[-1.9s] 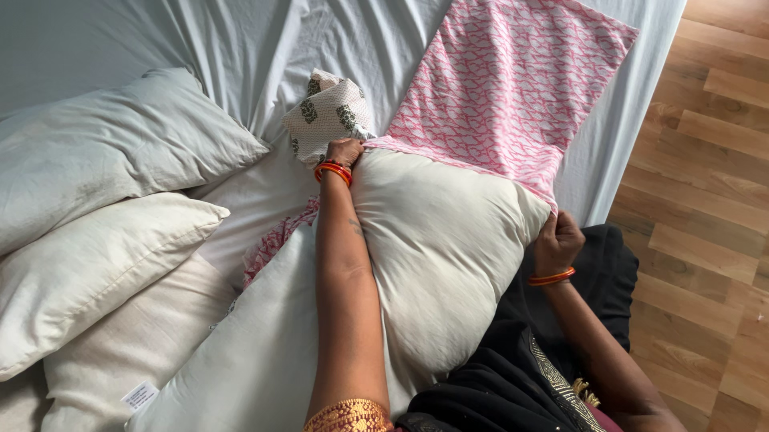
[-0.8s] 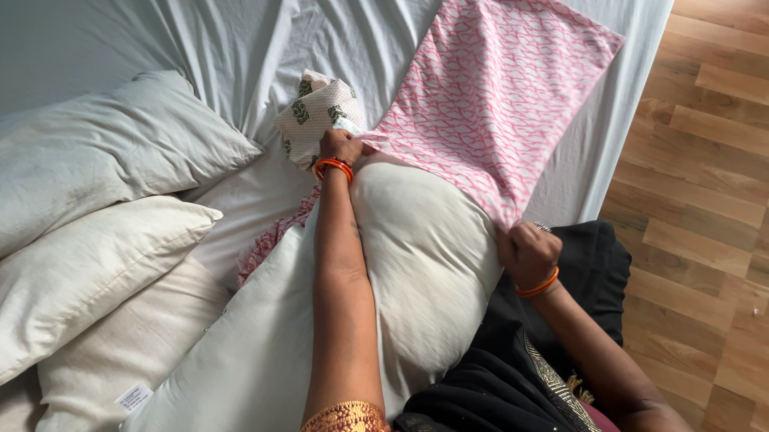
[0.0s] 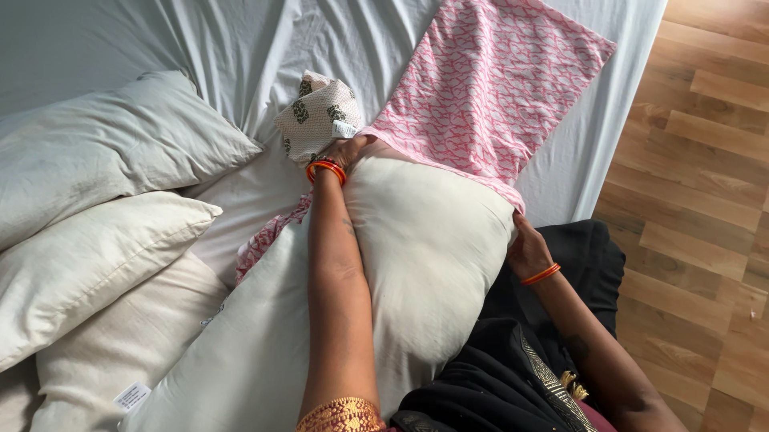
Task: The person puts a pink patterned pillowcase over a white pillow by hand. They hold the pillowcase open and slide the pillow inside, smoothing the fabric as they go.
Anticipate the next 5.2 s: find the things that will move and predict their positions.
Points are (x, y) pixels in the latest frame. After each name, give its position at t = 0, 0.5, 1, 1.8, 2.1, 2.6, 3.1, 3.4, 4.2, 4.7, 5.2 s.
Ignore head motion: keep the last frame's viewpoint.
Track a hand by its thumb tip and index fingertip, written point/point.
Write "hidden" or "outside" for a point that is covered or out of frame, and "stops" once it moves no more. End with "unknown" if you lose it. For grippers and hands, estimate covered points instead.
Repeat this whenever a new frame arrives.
white pillow: (346, 300) (347, 291) (350, 295) (376, 256) (360, 268) (350, 277) (358, 276) (354, 280) (348, 285) stops
pink patterned pillowcase: (490, 94) (495, 92) (493, 94) (512, 64) (496, 78) (499, 88) (496, 87) (495, 84) (488, 89) (491, 92) (489, 84)
left hand: (367, 134)/(359, 141) (349, 138)/(351, 145) (357, 146)/(349, 149) (377, 54)/(357, 41) (469, 150)/(444, 101) (463, 232)/(476, 174) (469, 187)/(459, 150) (469, 216)/(441, 159) (457, 218)/(452, 194) (369, 135)/(344, 118) (393, 145)/(363, 133)
right hand: (518, 213)/(501, 210) (508, 218)/(508, 220) (531, 208)/(514, 205) (555, 149)/(538, 170) (536, 177)/(529, 194) (489, 203)/(501, 219) (497, 198)/(511, 206) (469, 171)/(480, 166) (463, 196)/(457, 185) (452, 192)/(455, 189) (454, 182)/(462, 172)

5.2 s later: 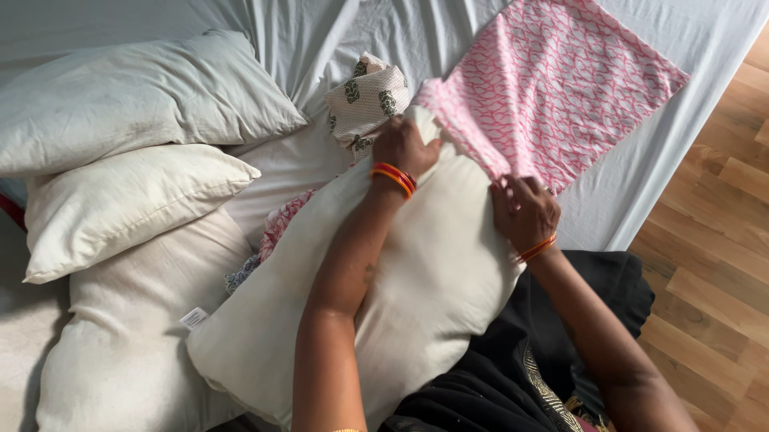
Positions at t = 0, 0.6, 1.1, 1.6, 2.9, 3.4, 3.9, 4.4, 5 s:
white pillow: (373, 274) (397, 277) (391, 277) (392, 278) (388, 272) (377, 275) (379, 276) (377, 268) (372, 264)
pink patterned pillowcase: (550, 94) (583, 86) (574, 78) (555, 84) (556, 99) (549, 99) (553, 102) stops
left hand: (438, 140)/(411, 123) (498, 186)/(478, 145) (495, 185)/(479, 143) (494, 202)/(493, 172) (454, 155)/(439, 139) (434, 140)/(429, 138) (425, 135)/(425, 136) (546, 232)/(541, 184) (500, 256)/(507, 228)
right hand: (495, 187)/(504, 178) (471, 116)/(483, 81) (479, 111)/(488, 113) (432, 146)/(430, 149) (492, 164)/(493, 167) (481, 182)/(486, 181) (541, 209)/(560, 221) (551, 197)/(560, 214) (536, 175)/(542, 186)

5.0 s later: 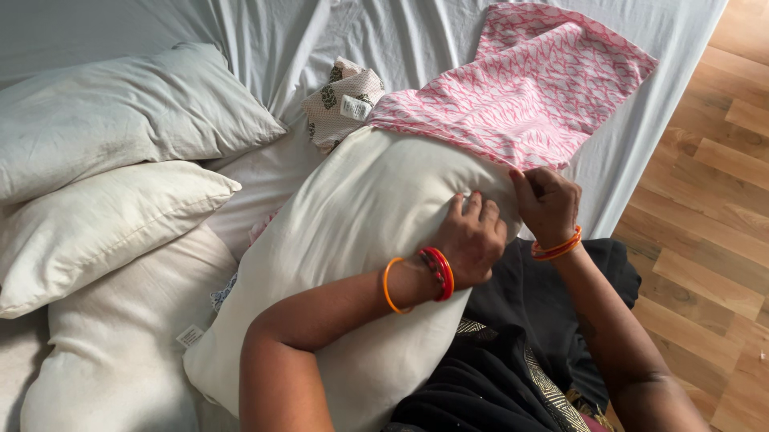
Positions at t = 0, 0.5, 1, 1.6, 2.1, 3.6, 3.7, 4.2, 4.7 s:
white pillow: (358, 270) (349, 268) (349, 263) (345, 264) (339, 268) (361, 269) (364, 269) (374, 276) (376, 277)
left hand: (485, 253)/(490, 225) (459, 171)/(461, 161) (458, 174)/(463, 163) (471, 222)/(494, 170) (478, 220)/(483, 200) (398, 136)/(362, 128) (405, 140)/(369, 126) (459, 177)/(423, 139) (471, 189)/(442, 156)
right hand: (515, 170)/(522, 181) (486, 180)/(491, 183) (490, 200)/(492, 187) (487, 193)/(492, 205) (471, 246)/(476, 247) (484, 189)/(483, 169) (483, 183)/(482, 163) (464, 134)/(455, 104) (433, 133)/(430, 135)

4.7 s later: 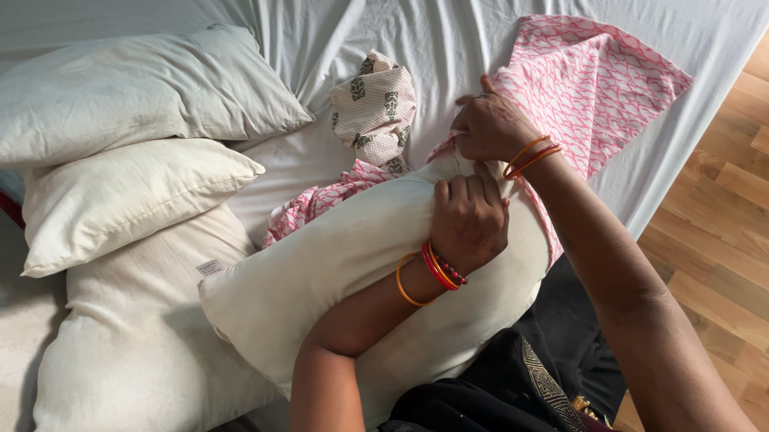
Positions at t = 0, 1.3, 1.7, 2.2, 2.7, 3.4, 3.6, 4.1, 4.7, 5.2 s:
white pillow: (396, 278) (381, 276) (380, 267) (380, 267) (371, 266) (368, 265) (370, 267) (372, 268) (362, 266) (366, 262)
pink patterned pillowcase: (574, 102) (560, 111) (560, 106) (556, 106) (556, 106) (550, 113) (552, 115) stops
left hand: (503, 199)/(477, 163) (430, 150)/(418, 136) (514, 248)/(498, 216) (520, 243)/(516, 228) (516, 200)/(516, 186) (519, 193)/(524, 179) (514, 298)/(527, 234) (476, 247)/(503, 211) (499, 263)/(513, 227) (373, 143)/(348, 140)
right hand: (463, 140)/(459, 141) (501, 207)/(497, 182) (499, 195)/(497, 173) (526, 203)/(536, 186) (526, 203)/(523, 193) (536, 231)/(538, 238) (537, 225)/(540, 229) (515, 222)/(517, 212) (526, 212)/(504, 220) (513, 204)/(496, 200)

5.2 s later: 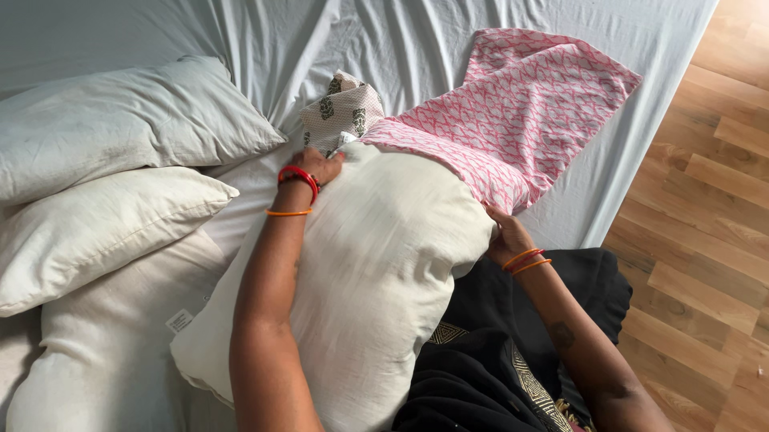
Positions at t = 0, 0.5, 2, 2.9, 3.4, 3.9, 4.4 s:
white pillow: (348, 274) (409, 254) (405, 284) (405, 269) stops
pink patterned pillowcase: (519, 118) (539, 96) (539, 109) (536, 108) stops
left hand: (346, 156)/(322, 155) (426, 134)/(396, 135) (487, 198)/(473, 182) (458, 159)/(438, 137) (476, 159)/(476, 151) (483, 172)/(479, 166) (427, 138)/(423, 137)
right hand: (487, 204)/(471, 202) (574, 171)/(569, 175) (464, 147)/(459, 145) (484, 173)/(500, 155) (499, 172)/(494, 162) (506, 178)/(500, 157) (512, 176)/(507, 158)

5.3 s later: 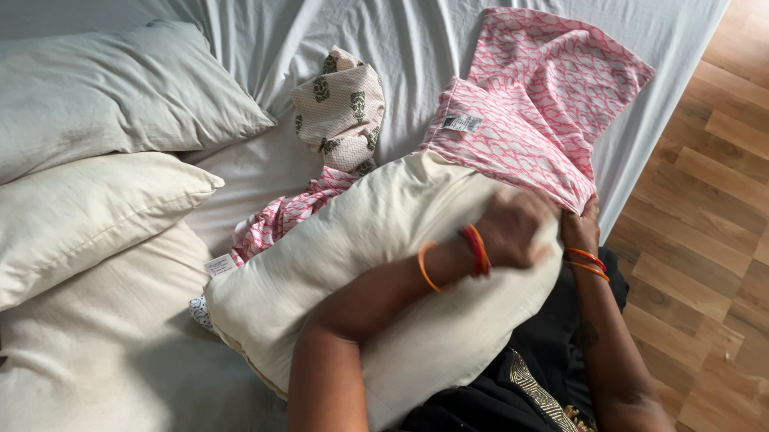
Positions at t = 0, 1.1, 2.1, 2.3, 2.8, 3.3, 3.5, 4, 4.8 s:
white pillow: (396, 271) (395, 266) (387, 264) (388, 264) (382, 271) (397, 275) (401, 280) (409, 289) (409, 289)
pink patterned pillowcase: (541, 108) (534, 110) (542, 112) (537, 111) (534, 120) (543, 116) (549, 113) (551, 116) (552, 120)
left hand: (529, 236)/(537, 199) (505, 209)/(515, 184) (524, 213)/(533, 189) (531, 220)/(531, 189) (407, 141)/(386, 143) (466, 158)/(448, 148) (489, 185)/(469, 168) (497, 200)/(478, 188) (484, 204)/(476, 186)
right hand: (566, 197)/(583, 182) (570, 213)/(578, 174) (537, 216)/(542, 196) (543, 213)/(560, 185) (492, 215)/(505, 186) (500, 182)/(523, 146) (493, 158)/(504, 113) (453, 150)/(458, 131) (462, 162)/(447, 157)

